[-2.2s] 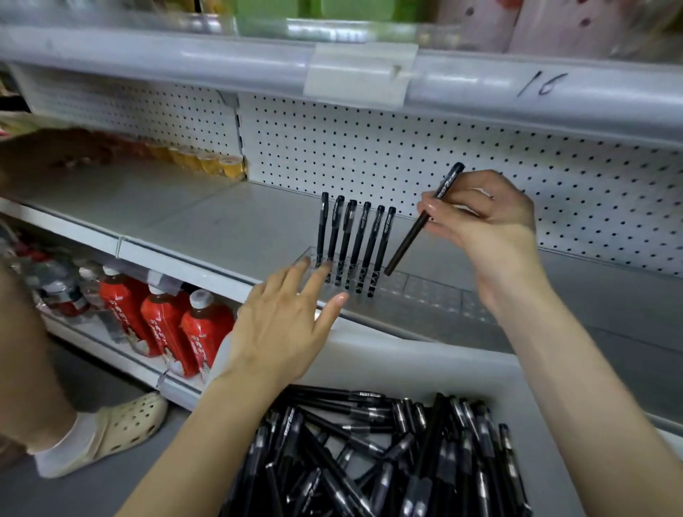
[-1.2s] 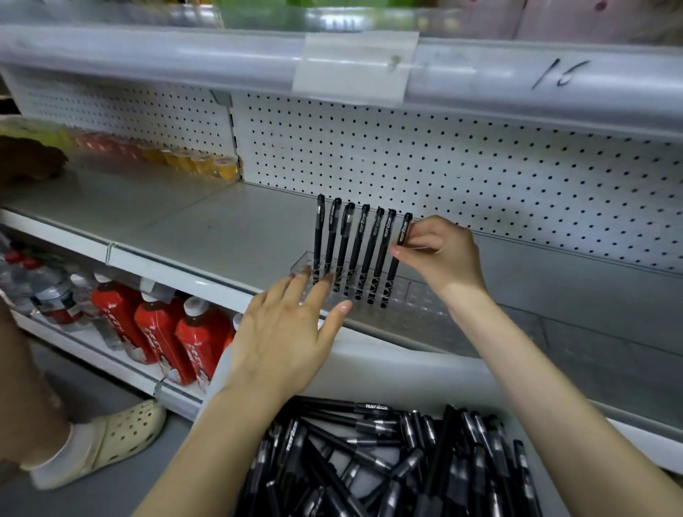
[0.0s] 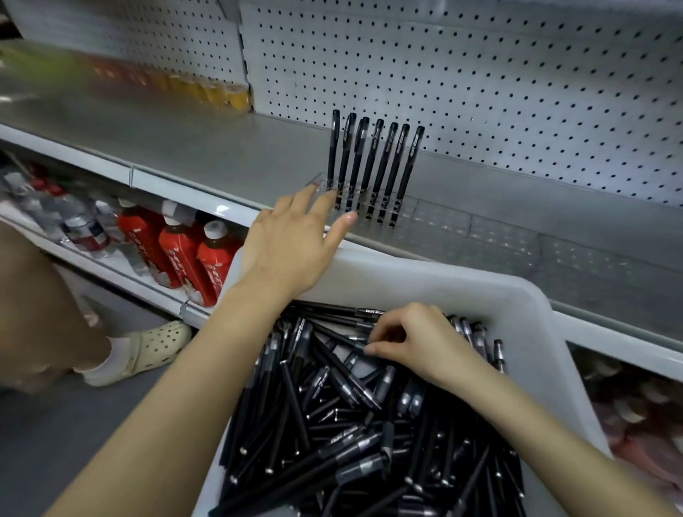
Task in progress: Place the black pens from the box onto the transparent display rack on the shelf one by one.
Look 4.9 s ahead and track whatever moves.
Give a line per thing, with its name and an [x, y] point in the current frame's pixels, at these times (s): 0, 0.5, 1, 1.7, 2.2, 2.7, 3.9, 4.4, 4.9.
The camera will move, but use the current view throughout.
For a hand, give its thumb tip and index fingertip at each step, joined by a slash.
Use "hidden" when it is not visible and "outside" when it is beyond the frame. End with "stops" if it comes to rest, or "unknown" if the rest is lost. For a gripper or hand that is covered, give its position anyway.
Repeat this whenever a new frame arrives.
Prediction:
black pen: [336, 319] [339, 319] [377, 277] [437, 144] [428, 166] [421, 180] stops
black pen: hidden hidden hidden hidden hidden hidden [358, 378] [372, 350] [398, 294]
right hand: [359, 350]/[367, 350] [375, 321]/[379, 324] [412, 271]/[407, 259] [445, 109]/[458, 98] [428, 130]/[433, 123] [418, 153]/[425, 147] [397, 350]/[391, 341] [402, 303]/[404, 309] [430, 273]/[413, 261]

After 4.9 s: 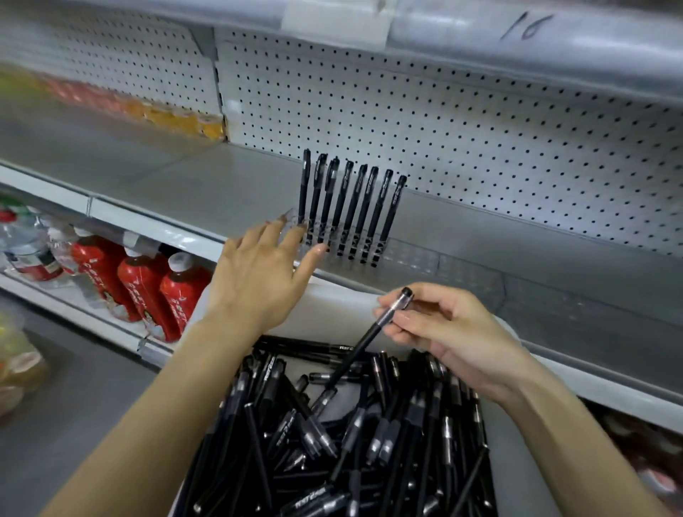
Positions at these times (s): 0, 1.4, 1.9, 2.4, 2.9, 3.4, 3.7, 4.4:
black pen: [366, 340] [402, 224] stops
black pen: hidden [358, 444] [358, 444] [358, 444] [364, 442] [418, 262] [448, 206] [423, 220]
left hand: [321, 245]/[300, 223] [335, 246]/[318, 226] [332, 247]/[315, 225] [329, 248]/[310, 224] [330, 249]/[310, 225] [331, 248]/[311, 226] stops
right hand: [398, 319]/[381, 306] [394, 204]/[409, 202] [434, 209]/[448, 189] [357, 412]/[356, 400] [372, 421]/[378, 405] [471, 232]/[474, 206] [481, 168]/[509, 148] [431, 185]/[449, 156]

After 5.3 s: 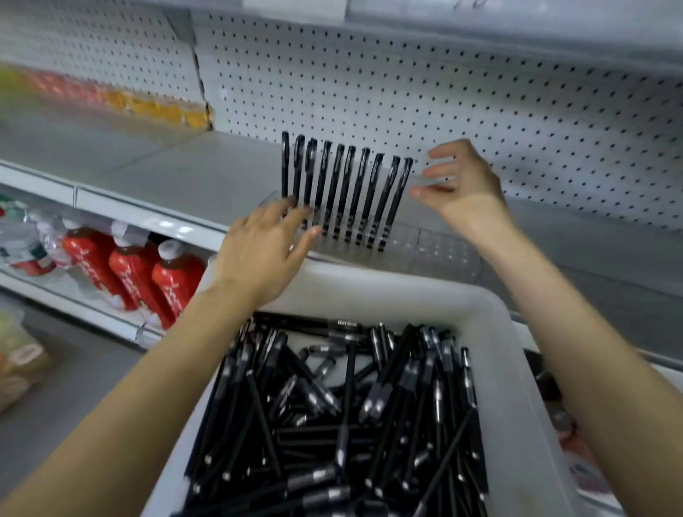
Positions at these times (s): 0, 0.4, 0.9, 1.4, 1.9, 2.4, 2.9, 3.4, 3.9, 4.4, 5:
black pen: hidden [311, 395] [308, 385] [320, 339] [394, 285] [445, 166] [428, 180] [413, 194] [409, 207] stops
white plastic box of pens: [347, 410] [347, 410] [361, 415] [350, 398] [359, 385] stops
left hand: [317, 223]/[308, 207] [262, 318]/[239, 250] [202, 377]/[208, 347] [221, 324]/[228, 305] [272, 286]/[247, 237] [366, 250]/[355, 207] [367, 261]/[350, 226] [370, 264]/[353, 225] [368, 263]/[351, 223] [347, 262]/[333, 214] [264, 391]/[249, 303]
right hand: [408, 186]/[426, 155] [367, 426]/[361, 405] [315, 415]/[331, 405] [340, 351]/[340, 347] [407, 246]/[412, 224] [468, 125]/[484, 100] [440, 146]/[454, 120] [422, 161]/[430, 126] [414, 177]/[422, 139] [400, 283]/[396, 264] [319, 386]/[336, 373]

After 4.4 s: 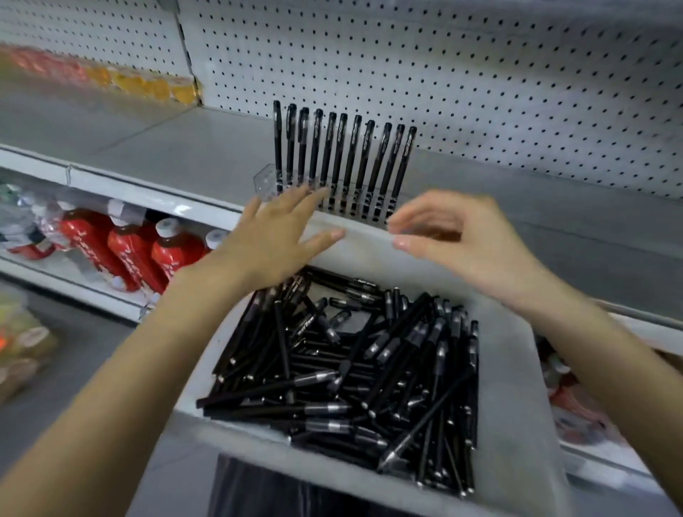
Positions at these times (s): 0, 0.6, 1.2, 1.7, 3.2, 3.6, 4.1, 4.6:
black pen: hidden [320, 319] [372, 279] [445, 144] [415, 179] stops
black pen: hidden hidden hidden hidden [397, 330] [397, 330] [397, 328] [424, 235]
left hand: [341, 228]/[327, 183] [267, 341]/[249, 266] [291, 324]/[267, 258] [371, 221]/[356, 173] [306, 235]/[292, 184] [303, 310]/[280, 242] [307, 308]/[278, 245] [409, 253]/[381, 210]
right hand: [392, 244]/[388, 225] [319, 346]/[334, 335] [391, 271]/[387, 266] [464, 94]/[477, 100] [430, 279]/[419, 278] [381, 355]/[372, 332] [382, 353]/[385, 337] [427, 213]/[440, 204]

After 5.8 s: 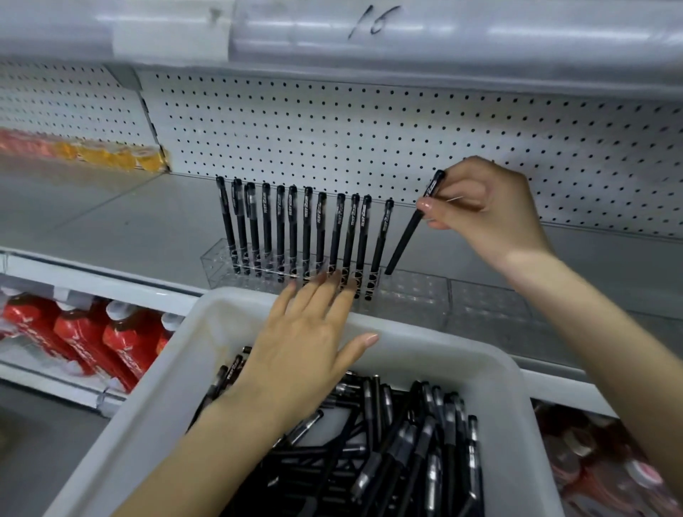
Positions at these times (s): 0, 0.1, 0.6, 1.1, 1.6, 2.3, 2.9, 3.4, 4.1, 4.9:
black pen: [414, 223] [406, 234] [396, 253] stops
black pen: hidden hidden hidden [373, 466] [375, 462] [374, 411] [426, 247] [450, 215] [410, 255] [411, 255]
left hand: [371, 328]/[343, 301] [370, 331]/[341, 303] [367, 324]/[347, 268] [229, 440]/[220, 324] [226, 445]/[208, 326] [263, 378]/[241, 296] [393, 341]/[364, 269] [386, 352]/[346, 292] [387, 350]/[346, 293] [338, 333]/[316, 275]
right hand: [415, 204]/[436, 192] [405, 215]/[424, 201] [406, 239]/[416, 215] [356, 482]/[347, 459] [354, 503]/[350, 473] [351, 396]/[365, 388] [443, 204]/[431, 189] [463, 181]/[489, 175] [402, 233]/[422, 217] [404, 318]/[413, 289]

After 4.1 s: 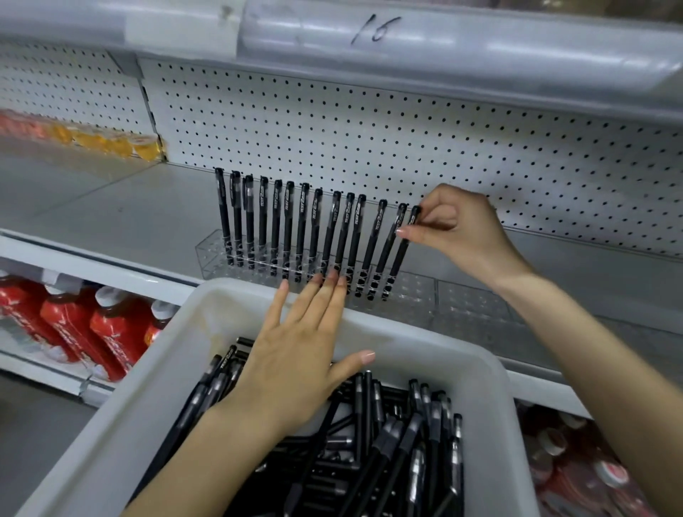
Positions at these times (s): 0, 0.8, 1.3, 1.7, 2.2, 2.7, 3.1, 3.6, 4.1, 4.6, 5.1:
black pen: hidden [361, 491] [361, 491] [382, 494] [362, 485] [364, 489] [401, 357] [425, 261] [450, 221] [415, 258] [416, 259]
left hand: [373, 344]/[336, 288] [327, 324]/[308, 269] [289, 332]/[278, 280] [306, 318]/[290, 276] [302, 321]/[290, 278] [298, 317]/[289, 277] [402, 328]/[401, 316] [393, 301]/[396, 291] [382, 327]/[355, 293] [384, 326]/[360, 290] [386, 324]/[364, 280]
right hand: [393, 233]/[414, 218] [390, 311]/[401, 285] [396, 448]/[388, 406] [395, 461]/[399, 413] [394, 473]/[401, 437] [380, 444]/[395, 432] [408, 316]/[408, 314] [439, 239]/[435, 225] [448, 203]/[460, 193] [410, 238]/[422, 236] [417, 256]/[421, 235]

